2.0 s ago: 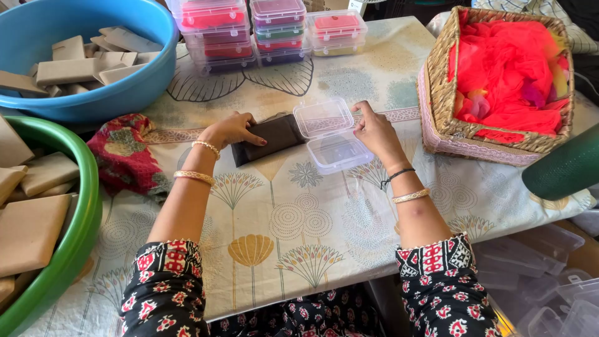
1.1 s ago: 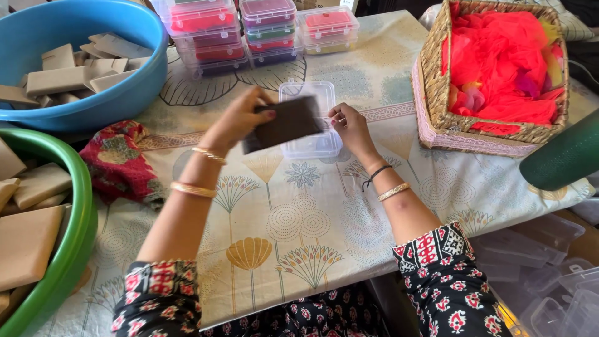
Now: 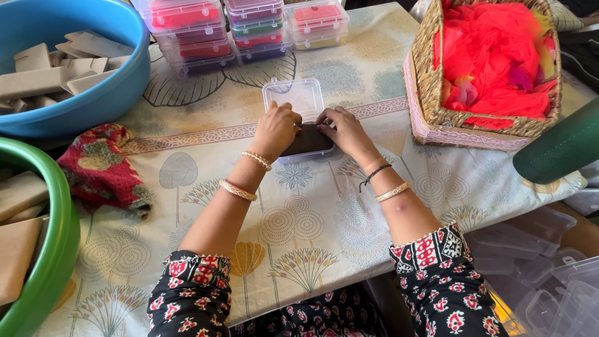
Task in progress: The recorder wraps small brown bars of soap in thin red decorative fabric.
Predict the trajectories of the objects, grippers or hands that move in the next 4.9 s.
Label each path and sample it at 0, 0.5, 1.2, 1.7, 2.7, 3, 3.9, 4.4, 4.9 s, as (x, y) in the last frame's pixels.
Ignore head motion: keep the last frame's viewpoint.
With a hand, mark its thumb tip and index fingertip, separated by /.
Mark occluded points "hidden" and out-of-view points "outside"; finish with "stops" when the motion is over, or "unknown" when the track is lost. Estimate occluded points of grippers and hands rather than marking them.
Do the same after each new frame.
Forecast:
left hand: (299, 131)/(298, 125) (273, 140)/(275, 131) (280, 150)/(269, 151) (289, 157)/(274, 150) (290, 156)/(276, 147) stops
right hand: (319, 128)/(320, 122) (317, 129)/(319, 123) (327, 130)/(322, 123) (327, 130)/(330, 127) (330, 127)/(330, 121) (326, 130)/(329, 129) (322, 122)/(319, 113) (325, 123)/(326, 121) (334, 136)/(328, 124)

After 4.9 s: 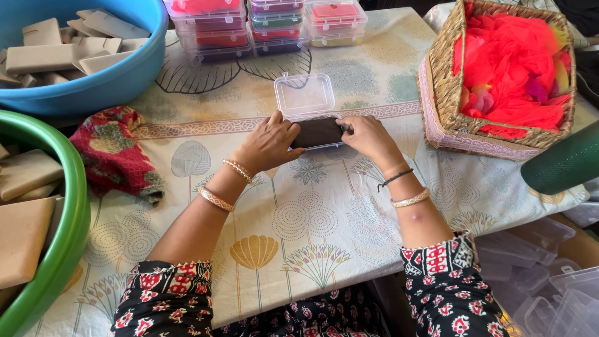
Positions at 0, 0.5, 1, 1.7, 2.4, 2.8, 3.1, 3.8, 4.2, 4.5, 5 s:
left hand: (304, 153)/(288, 139) (303, 151)/(288, 139) (306, 150)/(289, 140) (307, 152)/(291, 138) (306, 150)/(293, 136) (306, 149)/(293, 131) (302, 138)/(286, 124) (272, 108)/(276, 94) (298, 129)/(298, 133) (302, 150)/(298, 137) (304, 154)/(299, 137)
right hand: (346, 135)/(340, 123) (340, 134)/(341, 126) (343, 126)/(339, 116) (343, 120)/(340, 115) (341, 124)/(337, 113) (344, 122)/(336, 112) (343, 125)/(344, 109) (341, 123)/(337, 114) (338, 119)/(338, 114) (333, 143)/(332, 114) (333, 151)/(334, 120)

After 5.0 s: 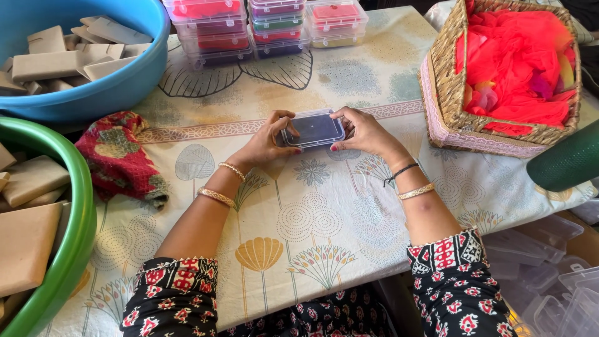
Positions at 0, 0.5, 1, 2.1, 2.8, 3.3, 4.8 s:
dark brown rectangular block: (313, 129) (313, 129) (313, 128) (312, 127) (307, 115) (318, 110) outside
clear plastic box with hinged lid: (313, 130) (313, 130) (313, 129) (312, 128) (307, 115) (318, 110) outside
left hand: (302, 154)/(296, 137) (302, 154)/(297, 135) (300, 153)/(296, 134) (300, 153)/(296, 132) (300, 145)/(289, 112) (305, 146)/(285, 102) (308, 148)/(301, 129)
right hand: (330, 151)/(332, 119) (331, 150)/(332, 118) (331, 151)/(332, 118) (329, 151)/(332, 118) (330, 128)/(339, 98) (339, 117)/(346, 104) outside

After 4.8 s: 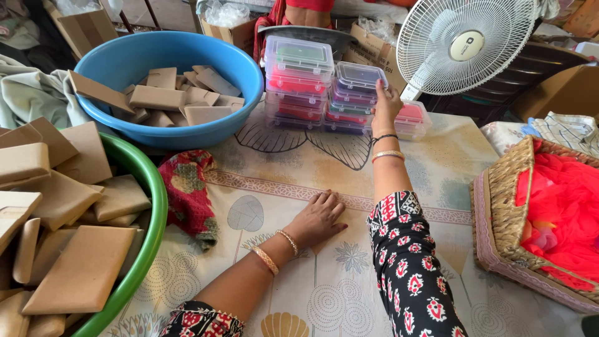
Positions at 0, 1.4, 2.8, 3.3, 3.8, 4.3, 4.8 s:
red floral cloth: (189, 194) (189, 194) (174, 192) (171, 189) (179, 187) (232, 198) (347, 239)
left hand: (347, 227)/(343, 206) (348, 225)/(343, 205) (199, 163)/(193, 152) (205, 162)/(196, 166) (219, 164)/(209, 162) (292, 147)/(295, 147) (326, 203)/(325, 197)
right hand: (379, 79)/(380, 83) (382, 97)/(375, 108) (341, 202)/(337, 182) (339, 203)/(337, 183) (341, 200)/(336, 197) (337, 202)/(338, 178) (390, 179)/(370, 173)

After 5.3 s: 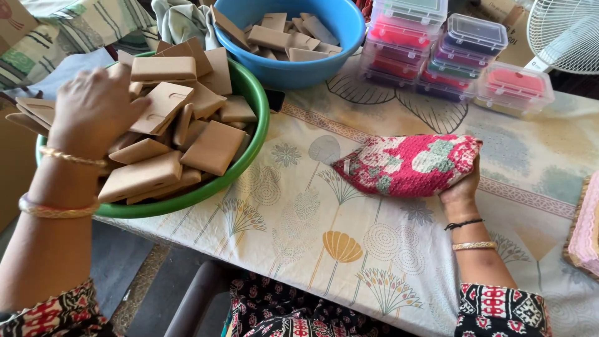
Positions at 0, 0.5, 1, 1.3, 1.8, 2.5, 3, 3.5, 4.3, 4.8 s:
red floral cloth: (410, 166) (406, 166) (411, 154) (400, 155) (394, 156) (406, 153) (396, 156) (388, 168) (397, 167) (408, 165)
light brown soap bar: hidden hidden (392, 136) (384, 135) (379, 141) (378, 150) (378, 156) (377, 137) (379, 144) (383, 157)
left hand: (155, 101)/(128, 78) (185, 83)/(178, 88) (393, 139)/(404, 128) (376, 130)/(395, 124) (369, 130)/(399, 138) (383, 146)/(399, 152) (376, 139)/(395, 152) (366, 117)/(387, 117) (371, 122)/(393, 124) (383, 132)/(403, 144)
right hand: (482, 148)/(455, 136) (461, 144)/(446, 139) (386, 161)/(389, 144) (383, 158)/(383, 151) (382, 159)/(381, 151) (400, 153)/(400, 141) (386, 159)/(383, 153) (385, 168)/(382, 163) (388, 166)/(387, 160) (400, 159)/(399, 154)

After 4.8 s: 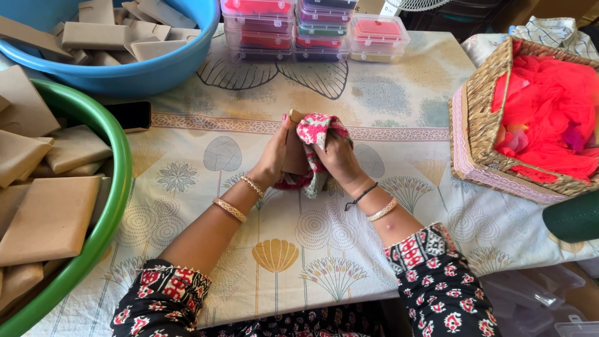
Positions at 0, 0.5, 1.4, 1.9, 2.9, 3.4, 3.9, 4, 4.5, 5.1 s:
red floral cloth: (320, 147) (324, 144) (327, 145) (321, 153) (311, 179) (319, 166) (319, 152) (328, 152) (304, 151) (334, 158)
light brown soap bar: (295, 143) (300, 155) (305, 163) (312, 176) (302, 140) (304, 135) (299, 129) (298, 127) (294, 122) hidden
left hand: (286, 118)/(310, 124) (296, 130)/(316, 135) (303, 146)/(312, 132) (334, 166)/(330, 169) (296, 123)/(294, 110) (314, 127)/(310, 107) (286, 129)/(318, 123) (302, 140)/(326, 143) (267, 114)/(302, 104) (332, 155)/(330, 139)
right hand: (311, 141)/(309, 136) (311, 135)/(309, 126) (324, 131)/(320, 124) (328, 117)/(323, 131) (318, 129)/(298, 119) (327, 121)/(313, 129) (303, 144)/(302, 117) (314, 133)/(304, 132) (285, 168)/(284, 144) (345, 110)/(338, 122)

